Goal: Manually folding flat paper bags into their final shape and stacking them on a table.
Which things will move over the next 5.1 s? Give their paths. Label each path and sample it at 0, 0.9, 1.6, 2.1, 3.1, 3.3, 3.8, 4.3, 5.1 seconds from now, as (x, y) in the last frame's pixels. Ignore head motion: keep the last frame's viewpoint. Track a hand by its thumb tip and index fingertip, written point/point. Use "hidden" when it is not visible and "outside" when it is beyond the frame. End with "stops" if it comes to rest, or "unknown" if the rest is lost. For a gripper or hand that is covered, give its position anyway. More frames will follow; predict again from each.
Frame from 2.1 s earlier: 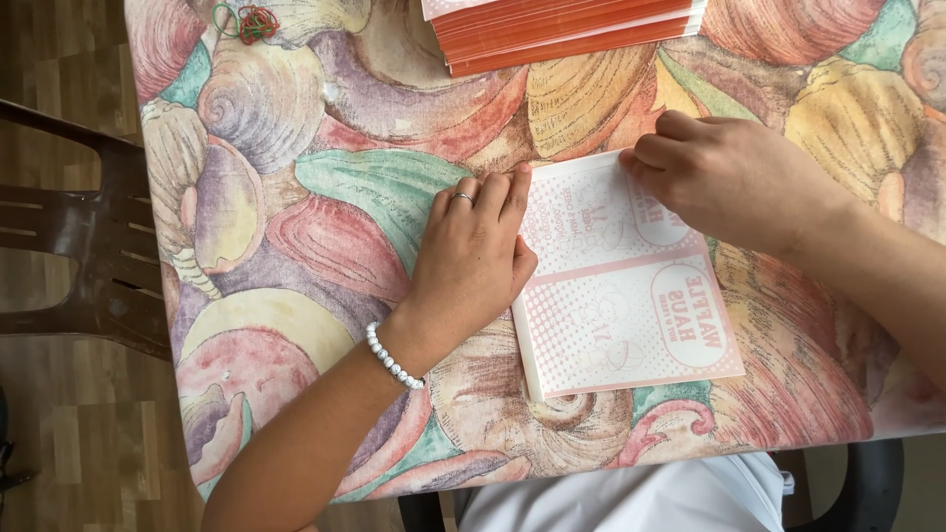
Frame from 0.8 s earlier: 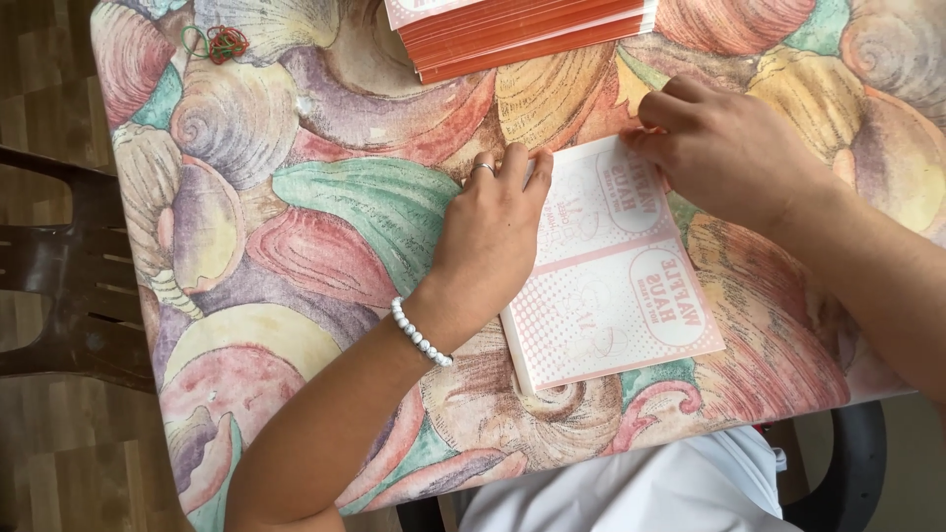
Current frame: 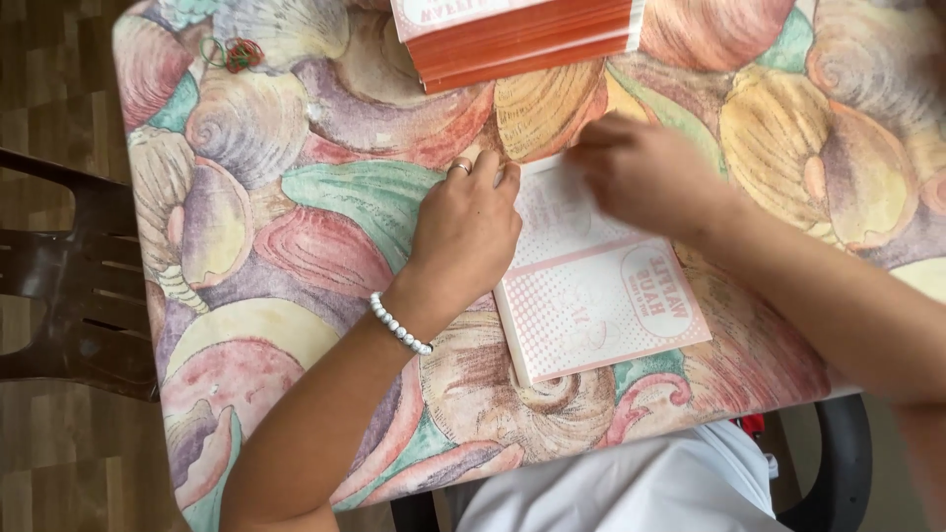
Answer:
orange and white Waffle Haus paper bag: (594, 259) (587, 222) (621, 217) (593, 204) (737, 142) (734, 145) (728, 147) (721, 160) (705, 174)
left hand: (504, 212)/(512, 173) (512, 151)/(493, 151) (505, 180)/(519, 160) (512, 133)/(508, 108) (658, 128)/(659, 92) (654, 130)/(661, 98) (658, 127)/(661, 89) (656, 113)/(663, 85) (654, 124)/(656, 95)
right hand: (584, 171)/(584, 175) (637, 211)/(618, 120) (695, 163)/(680, 159) (760, 203)/(746, 32) (720, 145)/(750, 136) (716, 148)/(745, 142) (713, 148)/(738, 129) (785, 161)/(835, 123) (763, 183)/(792, 115)

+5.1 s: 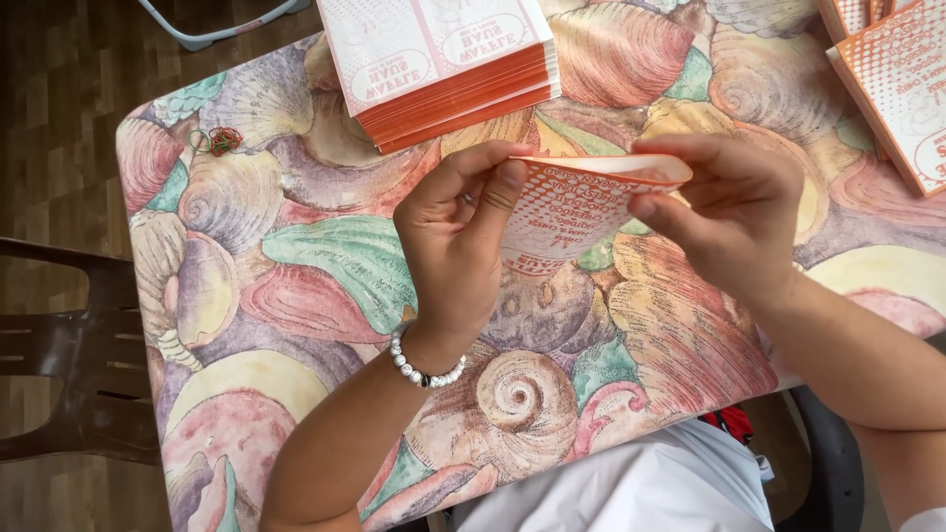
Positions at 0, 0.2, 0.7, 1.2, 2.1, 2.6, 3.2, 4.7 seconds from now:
orange and white Waffle Haus paper bag: (579, 204) (586, 204) (581, 195) (598, 202) (575, 171) (582, 207) (582, 218) (585, 227)
left hand: (518, 172)/(516, 150) (522, 169)/(522, 149) (513, 159)/(510, 136) (530, 171)/(535, 157) (523, 179)/(517, 173) (497, 247)/(475, 221) (530, 268)/(532, 217) (533, 276)/(528, 214)
right hand: (636, 204)/(648, 148) (646, 175)/(659, 166) (672, 174)/(684, 111) (691, 180)/(711, 158) (531, 230)/(550, 191) (527, 260)/(542, 261) (559, 281)/(539, 279) (657, 275)/(645, 256)

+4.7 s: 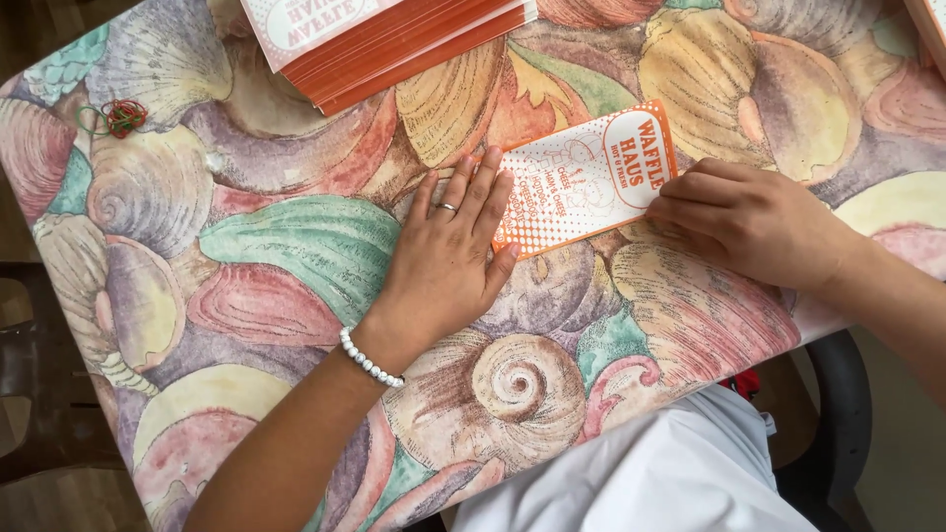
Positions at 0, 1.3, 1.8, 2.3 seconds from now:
right hand: (667, 230)/(652, 208) (611, 254)/(590, 228) (628, 212)/(600, 177) (637, 145)/(630, 121)

